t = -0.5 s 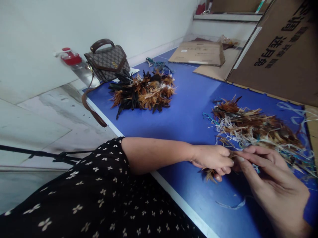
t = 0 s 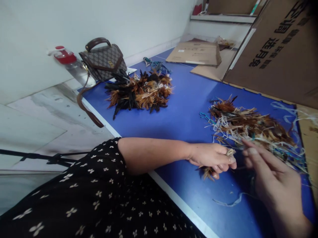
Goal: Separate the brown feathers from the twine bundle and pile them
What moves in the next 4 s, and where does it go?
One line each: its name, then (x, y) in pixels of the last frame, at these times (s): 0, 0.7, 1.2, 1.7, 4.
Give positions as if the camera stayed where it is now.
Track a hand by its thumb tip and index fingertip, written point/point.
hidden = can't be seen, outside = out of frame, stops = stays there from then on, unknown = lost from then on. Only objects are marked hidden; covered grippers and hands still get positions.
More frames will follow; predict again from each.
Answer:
small bunch of brown feathers: (214, 167) (214, 166) (220, 163) (217, 164) (217, 148)
tangle of white and blue twine: (276, 153) (276, 153) (276, 153) (276, 153) (256, 160)
left hand: (249, 170)/(231, 167) (251, 159)/(234, 166) (248, 152)/(237, 166) (247, 166)/(231, 166) (232, 137)/(229, 142)
right hand: (245, 149)/(243, 140) (239, 153)/(234, 151) (238, 155)/(235, 154) unknown

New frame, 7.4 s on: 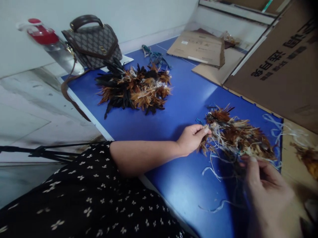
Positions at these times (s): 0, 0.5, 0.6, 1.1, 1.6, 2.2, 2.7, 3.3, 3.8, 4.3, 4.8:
small bunch of brown feathers: (205, 139) (206, 134) (205, 134) (210, 137) (212, 137) (219, 150) (217, 148) (217, 165) (216, 168) (214, 173) (211, 170)
tangle of white and blue twine: (226, 162) (219, 155) (217, 157) (215, 185) stops
left hand: (210, 129)/(211, 134) (206, 128)/(207, 133) (206, 130)/(207, 134) (211, 133)/(210, 135) (213, 134)/(212, 137) (220, 151)/(220, 155) (225, 146)/(218, 150) (235, 160)/(227, 161) (235, 167)/(227, 165) (240, 174)/(226, 173) (238, 170)/(221, 169)
right hand: (247, 158)/(242, 160) (224, 156)/(224, 153) (219, 158)/(218, 153) (268, 174)/(268, 167) (237, 175)/(233, 170) (232, 188)/(225, 181) (253, 178)/(252, 177) (226, 169)/(225, 170) (221, 170)/(220, 173) unknown

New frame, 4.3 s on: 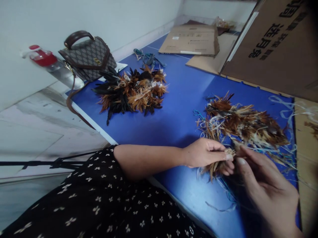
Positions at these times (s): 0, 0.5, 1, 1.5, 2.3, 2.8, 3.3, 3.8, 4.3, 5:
small bunch of brown feathers: (219, 164) (215, 161) (207, 135) (207, 136) (208, 134) (209, 133) (227, 158) (222, 158) (212, 148) (213, 149)
left hand: (245, 161)/(231, 163) (243, 158)/(226, 159) (218, 121)/(215, 126) (223, 123)/(215, 130) (221, 122)/(214, 130) (222, 120)/(215, 127) (246, 159)/(234, 162) (240, 151)/(233, 153) (230, 136)/(222, 141) (226, 142)/(221, 147)

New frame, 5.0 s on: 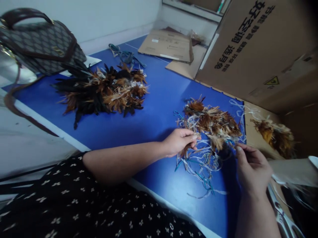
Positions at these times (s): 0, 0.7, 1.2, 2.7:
small bunch of brown feathers: (190, 144) (200, 150) (196, 141) (203, 149)
left hand: (200, 137)/(197, 142) (199, 150)/(203, 153) (196, 140)/(198, 144) (201, 150)/(203, 153)
right hand: (238, 147)/(238, 146) (204, 151)/(208, 144) (236, 151)/(237, 152) (205, 153)/(212, 146)

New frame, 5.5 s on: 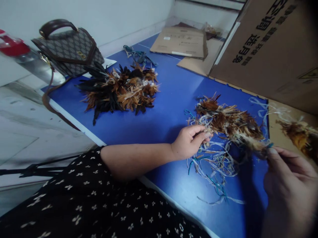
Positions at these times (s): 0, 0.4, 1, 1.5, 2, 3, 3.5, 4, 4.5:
small bunch of brown feathers: (206, 136) (206, 136) (207, 136) (214, 147) (212, 145) (213, 146) (213, 144) (213, 145) (213, 152)
left hand: (213, 133)/(209, 139) (213, 134)/(210, 140) (214, 135)/(210, 140) (216, 148)/(215, 150) (219, 148)/(212, 152) (222, 148)/(218, 150) (218, 146)/(212, 153) (217, 148)/(210, 154) (215, 153)/(207, 160)
right hand: (266, 148)/(271, 148) (260, 147)/(265, 147) (234, 158)/(233, 157) (228, 154)/(229, 153) (241, 149)/(242, 146) (215, 148)/(215, 144) (219, 152)/(224, 146) (218, 151)/(219, 150) (222, 152)/(219, 152)

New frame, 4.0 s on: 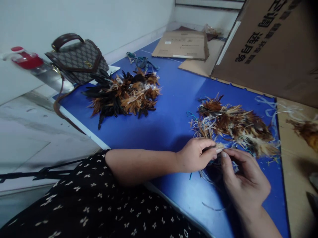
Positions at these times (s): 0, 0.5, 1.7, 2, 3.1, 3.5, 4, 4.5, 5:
small bunch of brown feathers: (218, 148) (217, 155) (216, 142) (223, 159) (218, 144) (218, 144) (219, 143) (223, 147) (213, 138)
left hand: (221, 151)/(215, 157) (220, 157)/(212, 164) (217, 146)/(222, 146) (218, 156)/(227, 159) (215, 147)/(217, 148) (214, 146)/(218, 145) (215, 145)/(218, 146) (217, 148)/(223, 148) (223, 141)/(214, 146)
right hand: (223, 154)/(224, 153) (227, 155)/(224, 155) (240, 150)/(238, 156) (223, 158)/(223, 166) unknown

